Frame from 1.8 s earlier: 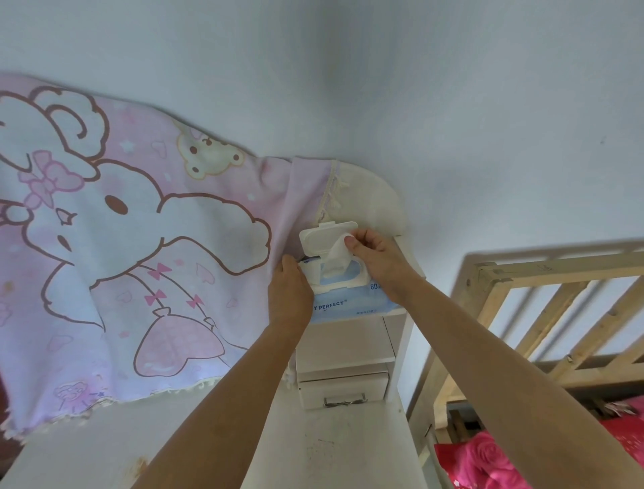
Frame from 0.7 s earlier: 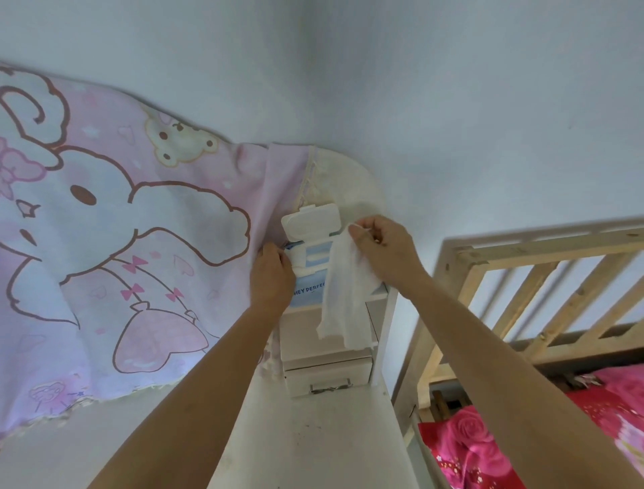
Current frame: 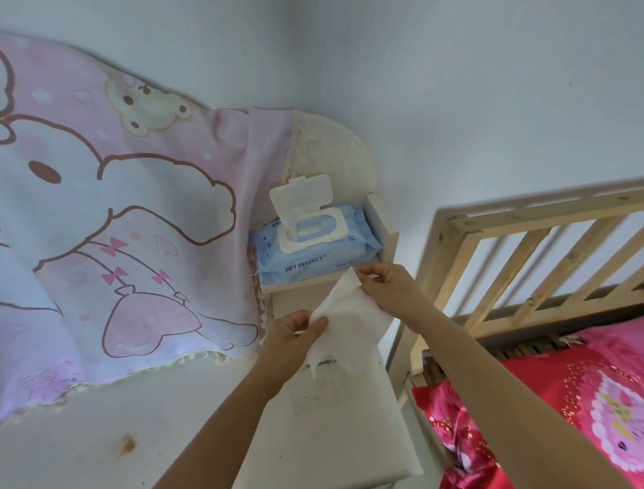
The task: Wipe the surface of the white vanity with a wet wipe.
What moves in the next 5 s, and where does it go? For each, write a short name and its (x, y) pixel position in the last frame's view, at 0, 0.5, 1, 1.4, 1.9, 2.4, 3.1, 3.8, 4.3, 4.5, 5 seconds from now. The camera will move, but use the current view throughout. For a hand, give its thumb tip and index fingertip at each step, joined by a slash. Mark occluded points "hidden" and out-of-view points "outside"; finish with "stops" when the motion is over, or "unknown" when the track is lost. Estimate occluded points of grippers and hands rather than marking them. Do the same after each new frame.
white wet wipe: (349, 323) (322, 363) (330, 413) (323, 418) (375, 412) (351, 384) (337, 375) (387, 374) (371, 371) (385, 366) (406, 419)
left hand: (325, 319)/(330, 326) (312, 325)/(320, 336) (301, 394)/(305, 397) (298, 400)/(299, 394) (292, 410)/(295, 398) (277, 415)/(281, 405) (268, 422)/(282, 404) (267, 425)/(277, 406) (257, 434)/(265, 413) (257, 432)/(265, 412) (243, 457)/(251, 436)
right hand: (353, 268)/(350, 273) (359, 330)/(325, 359) (356, 392)/(366, 377) (345, 423)/(352, 424) (358, 424)/(365, 416) (347, 399)/(353, 386) (346, 378)/(338, 364) (382, 395)/(384, 372) (365, 386)/(365, 367) (377, 388)/(382, 364) (397, 442)/(400, 418)

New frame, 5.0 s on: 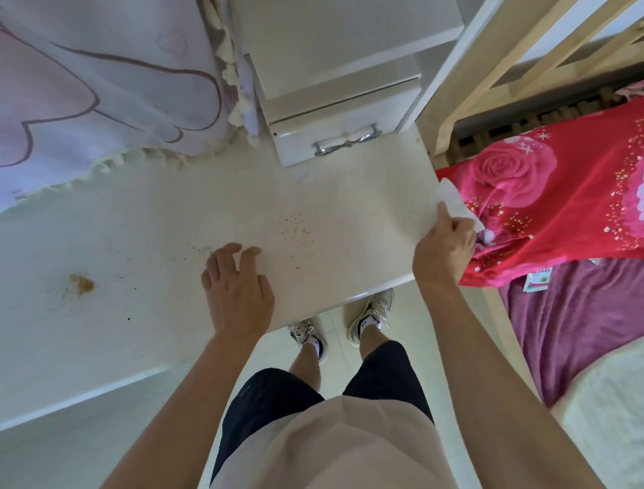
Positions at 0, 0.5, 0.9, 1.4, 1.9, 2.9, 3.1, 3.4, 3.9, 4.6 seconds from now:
white wet wipe: (456, 207) (419, 201) (317, 238) (413, 202) (318, 178) (225, 208) (230, 170) (210, 165) (230, 138) (231, 132)
left hand: (249, 279)/(251, 253) (258, 297)/(259, 277) (255, 305)/(260, 286) (194, 309)/(190, 287) (179, 302)/(188, 289) (125, 269)/(117, 243) (129, 255)/(126, 235) (129, 264)/(122, 232) (125, 267)/(122, 230) (117, 265)/(122, 228)
right hand: (442, 233)/(444, 206) (409, 226)/(412, 195) (314, 269)/(311, 242) (403, 241)/(417, 205) (315, 204)/(314, 176) (242, 236)/(231, 200) (242, 204)/(229, 174) (222, 203)/(210, 171) (225, 179)/(222, 138) (225, 157)/(244, 128)

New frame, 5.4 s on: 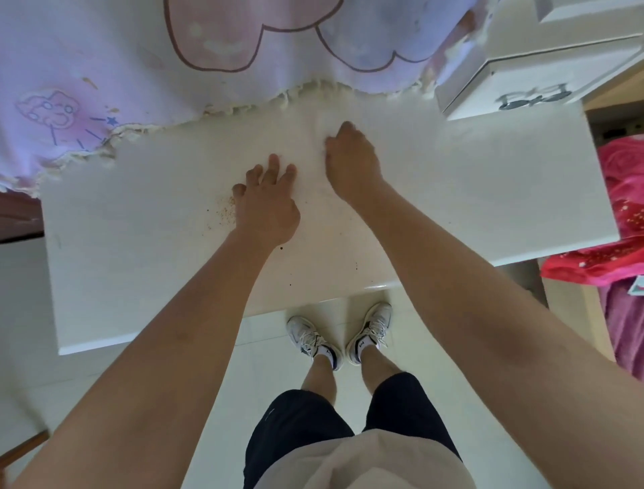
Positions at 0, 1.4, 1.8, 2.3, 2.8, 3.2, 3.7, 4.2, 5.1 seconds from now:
white wet wipe: (335, 126) (287, 191) (470, 152) (468, 157) (351, 215) (485, 225) (411, 205) (240, 223) (251, 157)
left hand: (286, 199)/(288, 162) (234, 271)/(224, 245) (236, 269)/(223, 246) (275, 267)/(250, 239) (291, 289)/(276, 261) (295, 292)/(279, 263) (142, 279)/(152, 255) (133, 288)/(144, 269) (112, 288)/(128, 268)
right hand: (339, 146)/(337, 145) (290, 220)/(278, 191) (451, 172)/(459, 138) (472, 188)/(460, 163) (372, 249)/(350, 221) (466, 264)/(478, 229) (401, 224)/(408, 199) (238, 253)/(231, 232) (263, 185)/(258, 159)

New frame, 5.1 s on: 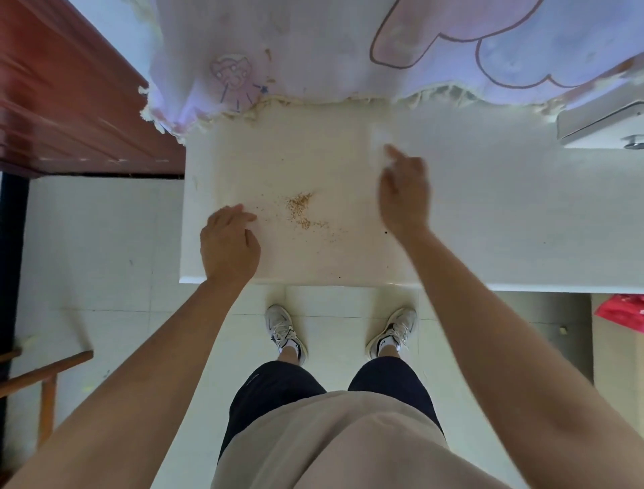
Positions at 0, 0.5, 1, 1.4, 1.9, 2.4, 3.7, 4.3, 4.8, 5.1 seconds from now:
white wet wipe: (385, 146) (291, 164) (379, 214) (351, 172) (232, 182) (270, 108) (343, 218) (325, 203) (185, 212) (290, 149)
left hand: (238, 235)/(250, 221) (211, 235)/(221, 212) (211, 237)/(223, 214) (186, 218)/(196, 194) (174, 206)/(190, 192) (177, 206)/(194, 191) (170, 245)/(181, 226) (166, 256)/(178, 238) (149, 268)/(165, 256) (156, 266)/(170, 257)
right hand: (390, 173)/(389, 149) (297, 189)/(281, 175) (353, 242)/(360, 218) (357, 182)/(364, 159) (241, 211)/(233, 190) (274, 144)/(272, 119) (324, 258)/(335, 229) (314, 232)/(324, 209) (206, 207)/(199, 193) (287, 178)/(290, 159)

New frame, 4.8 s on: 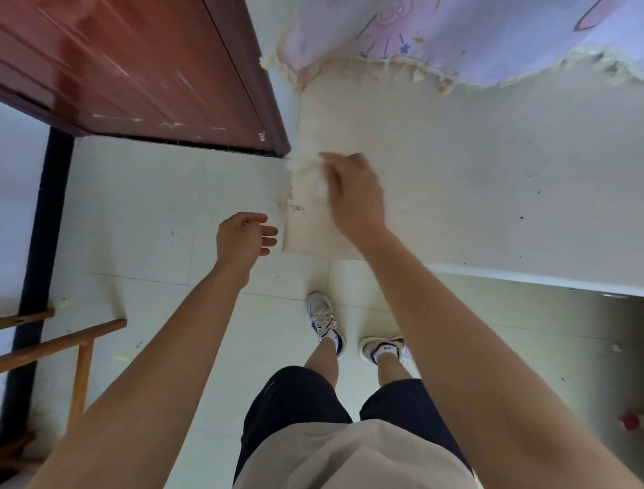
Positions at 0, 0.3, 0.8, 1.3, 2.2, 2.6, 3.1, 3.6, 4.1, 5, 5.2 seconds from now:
white wet wipe: (307, 171) (427, 110) (415, 149) (305, 189) (376, 186) (504, 215) (450, 200) (340, 207) (429, 87) (496, 108) (567, 171)
left hand: (253, 232)/(269, 221) (261, 230)/(275, 223) (261, 233)/(273, 226) (258, 248)/(271, 235) (248, 187)/(255, 175) (280, 193)/(298, 182) (278, 188)/(296, 186) (283, 184)/(298, 184) (268, 177)/(270, 169) (294, 187)/(298, 183) (305, 206)/(295, 191)
right hand: (333, 167)/(323, 152) (419, 144)/(421, 124) (418, 167)/(423, 137) (312, 230)/(307, 199) (392, 219)/(379, 185) (470, 247)/(490, 218) (443, 230)/(445, 197) (338, 246)/(341, 213) (415, 119)/(436, 88) (483, 141)/(509, 111) (539, 205)/(576, 178)

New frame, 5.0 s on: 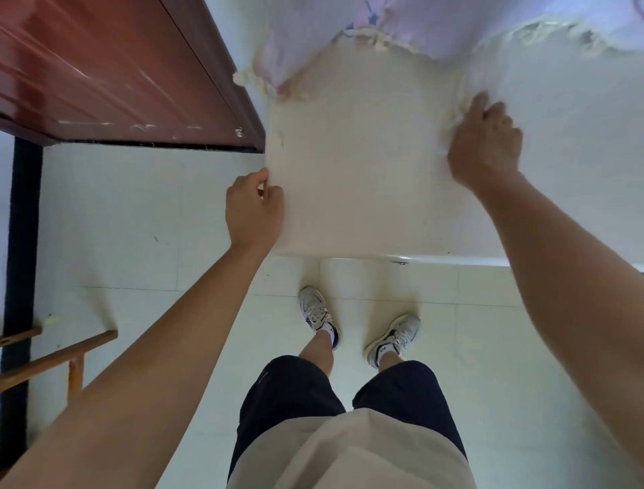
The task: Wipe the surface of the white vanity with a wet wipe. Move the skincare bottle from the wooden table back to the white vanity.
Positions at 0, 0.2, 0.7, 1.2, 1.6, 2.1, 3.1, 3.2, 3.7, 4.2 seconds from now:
white wet wipe: (476, 91) (540, 147) (368, 225) (340, 186) outside outside outside outside outside outside
left hand: (270, 189)/(275, 184) (284, 208)/(273, 193) (330, 301)/(316, 276) outside unknown
right hand: (465, 126)/(491, 93) (525, 190)/(562, 159) (442, 310)/(424, 287) (357, 413)/(360, 377) outside outside outside outside outside outside

